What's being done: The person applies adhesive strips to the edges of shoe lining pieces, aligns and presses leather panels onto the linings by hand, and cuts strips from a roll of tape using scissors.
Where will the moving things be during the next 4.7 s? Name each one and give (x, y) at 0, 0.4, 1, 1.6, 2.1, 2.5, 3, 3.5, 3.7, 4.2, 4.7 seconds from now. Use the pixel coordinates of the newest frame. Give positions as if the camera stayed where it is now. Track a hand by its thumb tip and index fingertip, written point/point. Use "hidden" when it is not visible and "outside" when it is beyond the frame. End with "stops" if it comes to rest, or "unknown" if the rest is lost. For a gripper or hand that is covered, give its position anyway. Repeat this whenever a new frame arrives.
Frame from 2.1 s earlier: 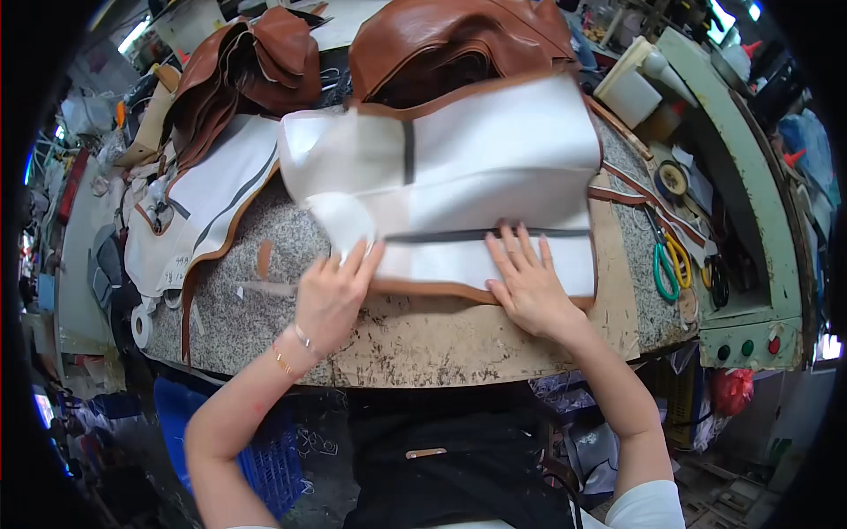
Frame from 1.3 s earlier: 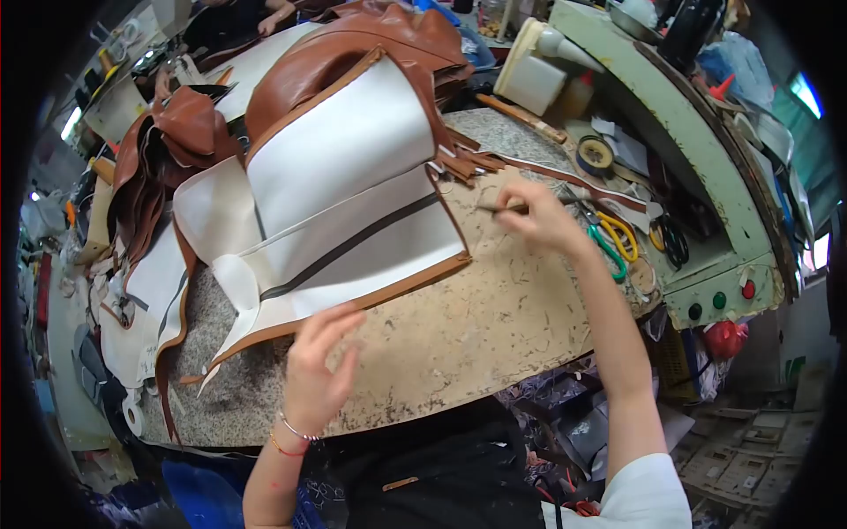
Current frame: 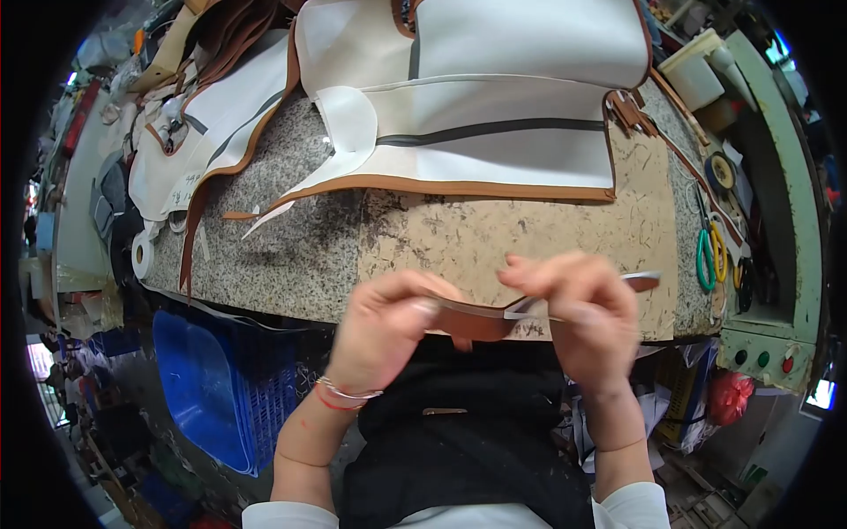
brown leather boot panel with white backing: (470, 90) (470, 90) (531, 127) (532, 138) (532, 138) (532, 138) (519, 195) (505, 190) (498, 187) (498, 187) (436, 56)
brown and tan adhesive leather strip: (483, 320) (226, 371) (640, 277) (583, 230) (577, 223) (542, 205) (536, 246) (557, 250) (437, 244) (472, 238) (456, 195)
left hand: (429, 309)/(449, 294) (48, 277)/(53, 250) (590, 281)/(584, 276) (616, 267)/(601, 262) (544, 232)/(519, 234) (488, 228)/(458, 212) (451, 257)/(425, 259) (442, 262)/(424, 266) (382, 270)/(369, 277) (321, 238)/(299, 242) (340, 49)/(340, 19)
right hand: (552, 314)/(543, 317) (613, 389)/(611, 390) (647, 282)/(642, 270) (616, 306)/(623, 276) (599, 307)/(608, 266) (563, 276)/(550, 243) (599, 311)/(588, 282) (484, 313)/(476, 269) (465, 315)/(454, 267) (397, 296)/(373, 251) (525, 404)/(518, 384)

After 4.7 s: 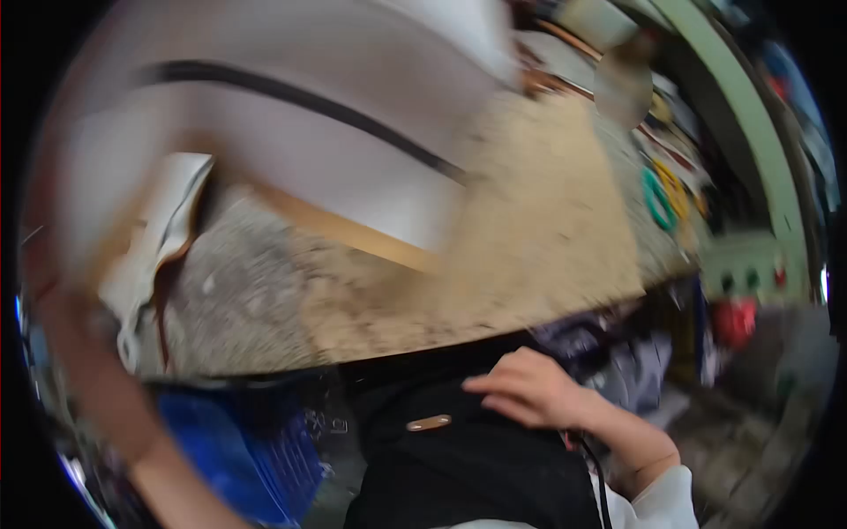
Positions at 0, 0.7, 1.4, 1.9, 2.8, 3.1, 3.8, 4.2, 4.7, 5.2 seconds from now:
brown leather boot panel with white backing: (291, 106) (200, 143) (193, 152) (193, 152) (193, 152) (193, 152) (193, 152) (200, 157) (136, 167) (540, 259)
black and grey boot lining: hidden (629, 378) (689, 399) (689, 278) (471, 324) (500, 308) (426, 266) (395, 282) stops
left hand: (203, 140)/(200, 108) (188, 202)/(190, 159) (633, 408)/(643, 373) (610, 228)/(619, 221) (331, 309)/(320, 296) (395, 278)/(383, 232) (351, 303)/(331, 260) (126, 213)/(133, 226) unknown
right hand: (489, 402)/(472, 385) (610, 390)/(623, 382) (712, 382)/(711, 380) (667, 315)/(659, 307) (598, 310)/(601, 316) (651, 223)/(645, 206) unknown

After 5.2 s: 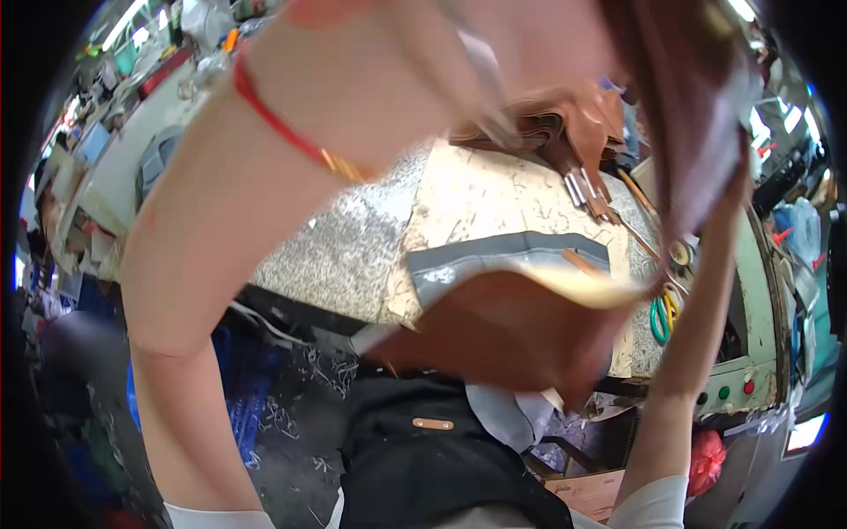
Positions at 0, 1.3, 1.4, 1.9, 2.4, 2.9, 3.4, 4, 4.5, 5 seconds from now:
brown leather boot panel with white backing: (569, 311) (531, 349) (529, 350) (522, 354) (511, 349) (500, 360) (530, 318) (652, 202) (592, 291) (606, 256)
black and grey boot lining: (496, 261) (496, 261) (496, 261) (496, 261) (496, 261) (611, 233) (680, 188) (669, 133) (545, 207) (540, 208)
left hand: outside/(703, 7) (417, 286)/(421, 263) (420, 282)/(427, 261) (490, 258)/(500, 253) (527, 260)/(545, 248) (554, 252)/(580, 244) (653, 218)/(642, 222) (536, 94)/(545, 93) (428, 316)/(447, 299) (434, 318)/(445, 301)
right hand: (742, 132)/(716, 110) (603, 274)/(605, 259) (600, 274)/(603, 260) (595, 277)/(597, 265) (600, 274)/(609, 244) (593, 283)/(596, 261) (647, 289)/(662, 260) (688, 238)/(687, 229) (647, 221)/(640, 261) (636, 209)/(651, 202)

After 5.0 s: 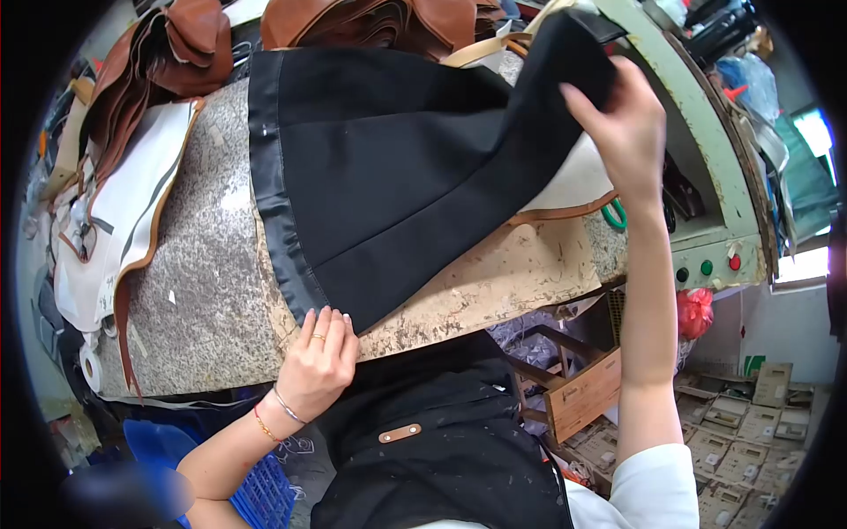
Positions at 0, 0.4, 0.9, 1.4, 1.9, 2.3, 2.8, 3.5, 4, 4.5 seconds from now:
brown leather boot panel with white backing: (569, 185) (569, 185) (569, 185) (569, 185) (569, 185) (569, 185) (569, 185) (569, 185) (569, 185) (507, 187)
black and grey boot lining: (397, 172) (383, 190) (382, 196) (369, 214) (382, 233) (372, 238) (416, 263) (435, 270) (429, 264) (426, 292)
left hand: (341, 347)/(342, 320) (229, 324)/(239, 305) (232, 343)/(269, 295) (530, 280)/(541, 246) (540, 300)/(547, 281) (546, 285)/(569, 252) (566, 250)/(578, 209) (537, 211)/(534, 189) (518, 162)/(537, 149) (526, 193)/(519, 149)
right hand: (561, 97)/(580, 80) (546, 241)/(557, 196) (542, 253)/(562, 220) (559, 223)/(554, 190) (568, 224)/(564, 217) (555, 213)/(559, 195) (572, 276)/(576, 283) (560, 277)/(572, 248) (536, 222)/(529, 186) (514, 198)/(524, 196)

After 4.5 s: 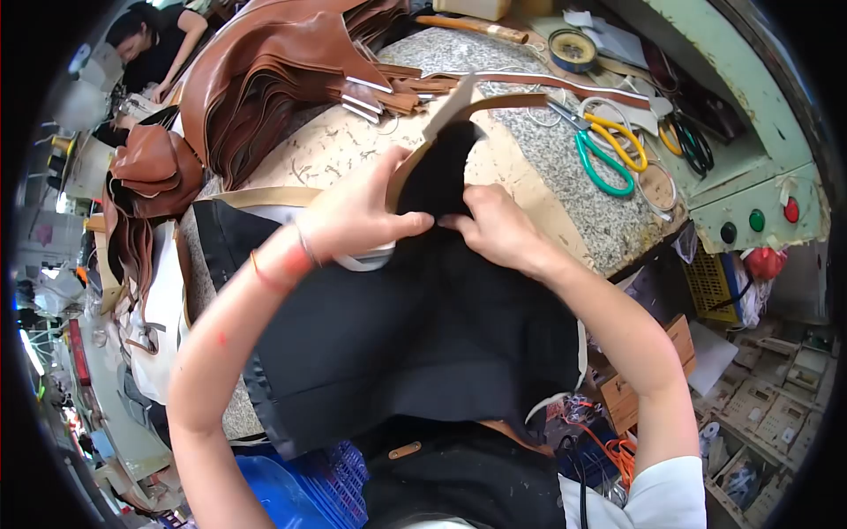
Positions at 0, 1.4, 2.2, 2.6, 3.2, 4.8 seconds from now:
brown leather boot panel with white backing: (371, 251) (467, 421) (460, 194) (438, 199) (317, 137) (233, 63)
black and grey boot lining: (404, 331) (353, 299) (313, 209) (321, 202) (317, 252) hidden
left hand: (425, 229)/(415, 170) (204, 275)/(203, 274) (229, 341)/(265, 363) (263, 350)/(275, 349) (241, 362)/(233, 349) unknown
right hand: (445, 220)/(463, 210) (428, 175)/(444, 152) (569, 171)/(574, 195) (507, 201)/(463, 220) (517, 236)/(535, 249) unknown

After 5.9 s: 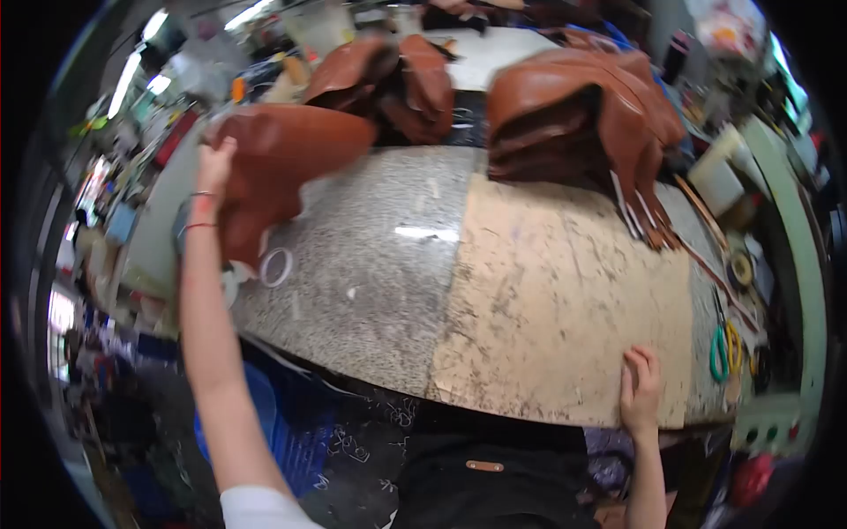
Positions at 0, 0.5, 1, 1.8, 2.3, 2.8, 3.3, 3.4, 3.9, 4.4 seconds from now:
brown leather boot panel with white backing: (278, 159) (508, 242) (508, 242) (508, 242) (508, 242) (508, 242) (508, 242) (508, 242) (508, 242) (444, 232)
black and grey boot lining: hidden hidden hidden hidden hidden hidden outside outside (770, 441) (789, 215)
left hand: (227, 135)/(222, 135) (590, 339)/(599, 289) (663, 422)/(695, 418) (658, 420)/(696, 414) (659, 427)/(697, 419) (661, 429)/(699, 422) (659, 423)/(697, 420) (656, 422)/(696, 417) (767, 414)/(792, 345) (488, 311)/(507, 262)
right hand: (627, 371)/(628, 355) (604, 483)/(608, 478) outside outside outside outside outside outside unknown

